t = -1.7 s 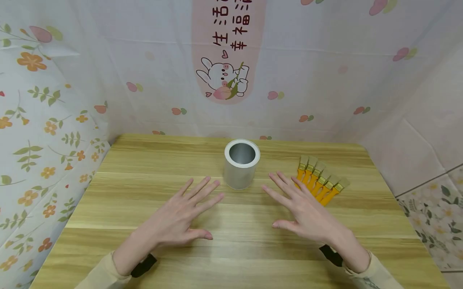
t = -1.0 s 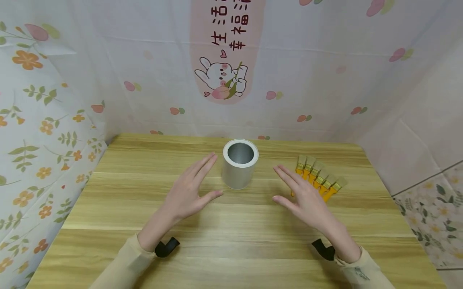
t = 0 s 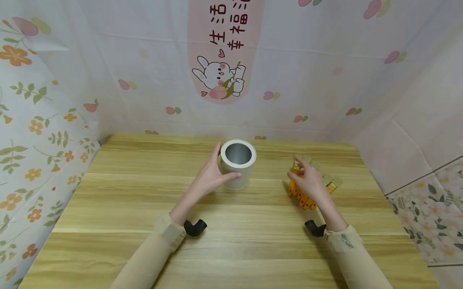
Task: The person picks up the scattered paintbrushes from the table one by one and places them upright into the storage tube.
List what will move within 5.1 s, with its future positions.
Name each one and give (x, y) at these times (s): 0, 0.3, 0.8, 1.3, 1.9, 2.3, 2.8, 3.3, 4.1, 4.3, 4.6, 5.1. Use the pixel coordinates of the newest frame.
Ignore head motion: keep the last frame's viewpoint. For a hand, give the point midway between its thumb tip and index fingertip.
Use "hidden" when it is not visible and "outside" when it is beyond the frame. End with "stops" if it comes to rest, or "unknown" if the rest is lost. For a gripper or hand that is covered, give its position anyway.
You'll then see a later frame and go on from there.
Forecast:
white cylindrical storage tube: (237, 165) (237, 165) (236, 166) (237, 171) (240, 178) (242, 181) (245, 183) stops
orange-handled paintbrush: (295, 172) (295, 172) (292, 171) (289, 170) (292, 156) (301, 141) (286, 142) (266, 158) (246, 181) stops
left hand: (233, 157) (236, 158) (235, 160) (238, 166) (241, 173) (242, 176) (245, 179) stops
right hand: (295, 165) (296, 166) (294, 168) (292, 169) (297, 155) (301, 139) (287, 142) (270, 154) (265, 155) (278, 149) (291, 149) (303, 157)

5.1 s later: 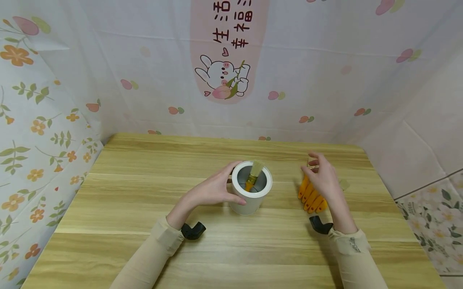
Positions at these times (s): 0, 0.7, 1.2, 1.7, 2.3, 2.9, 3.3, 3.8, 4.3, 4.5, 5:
orange-handled paintbrush: (307, 178) (307, 176) (301, 176) (299, 169) (306, 148) (286, 158) (268, 169) (251, 185) stops
right hand: (309, 159) (309, 169) (303, 173) (304, 169) (307, 150) (288, 161) (277, 168) (273, 171) (294, 159) (304, 157) (315, 163)

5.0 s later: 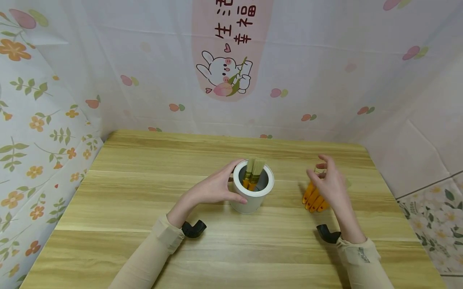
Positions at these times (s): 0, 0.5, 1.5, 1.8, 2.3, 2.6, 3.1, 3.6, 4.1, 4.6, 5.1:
orange-handled paintbrush: (312, 185) (312, 182) (304, 180) (306, 171) (310, 155) (306, 149) (279, 158) (269, 169) (257, 185) stops
right hand: (317, 162) (318, 168) (310, 176) (310, 171) (312, 155) (307, 150) (282, 160) (275, 164) (277, 164) (294, 155) (314, 160)

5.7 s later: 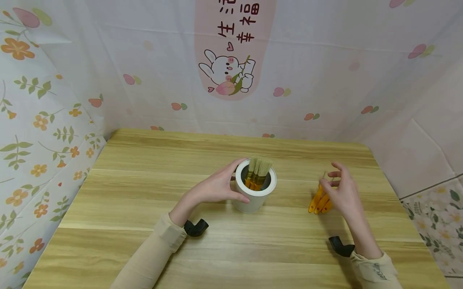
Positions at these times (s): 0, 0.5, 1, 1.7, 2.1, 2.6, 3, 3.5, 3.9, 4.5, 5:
orange-handled paintbrush: (320, 190) (320, 189) (318, 189) (319, 176) (316, 157) (303, 151) (283, 162) (260, 184) stops
right hand: (330, 171) (328, 179) (322, 181) (324, 172) (321, 155) (308, 148) (290, 160) (281, 166) (297, 160) (325, 165) (337, 172)

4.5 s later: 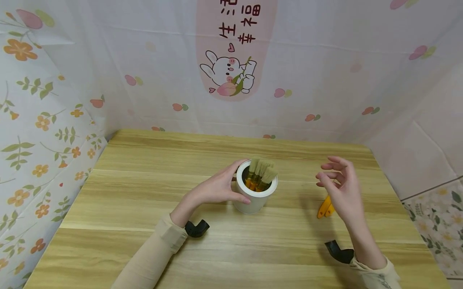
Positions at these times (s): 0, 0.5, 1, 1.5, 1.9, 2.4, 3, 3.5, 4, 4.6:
orange-handled paintbrush: (327, 203) (327, 203) (327, 203) (330, 195) (329, 195) (330, 188) (321, 162) (297, 155) (268, 171) (260, 188)
right hand: (326, 166) (338, 172) (338, 185) (340, 189) (336, 191) (337, 184) (323, 159) (302, 153) (275, 169) (275, 174)

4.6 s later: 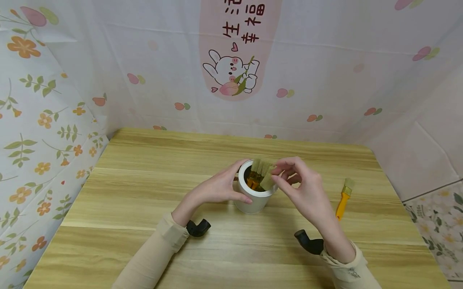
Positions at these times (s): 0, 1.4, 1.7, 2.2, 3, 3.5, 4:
orange-handled paintbrush: (344, 198) (344, 198) (344, 198) (344, 198) (344, 199) (344, 189) (343, 176)
right hand: (278, 174) (358, 170) (362, 174) (360, 184) (351, 190) (353, 177) (343, 160)

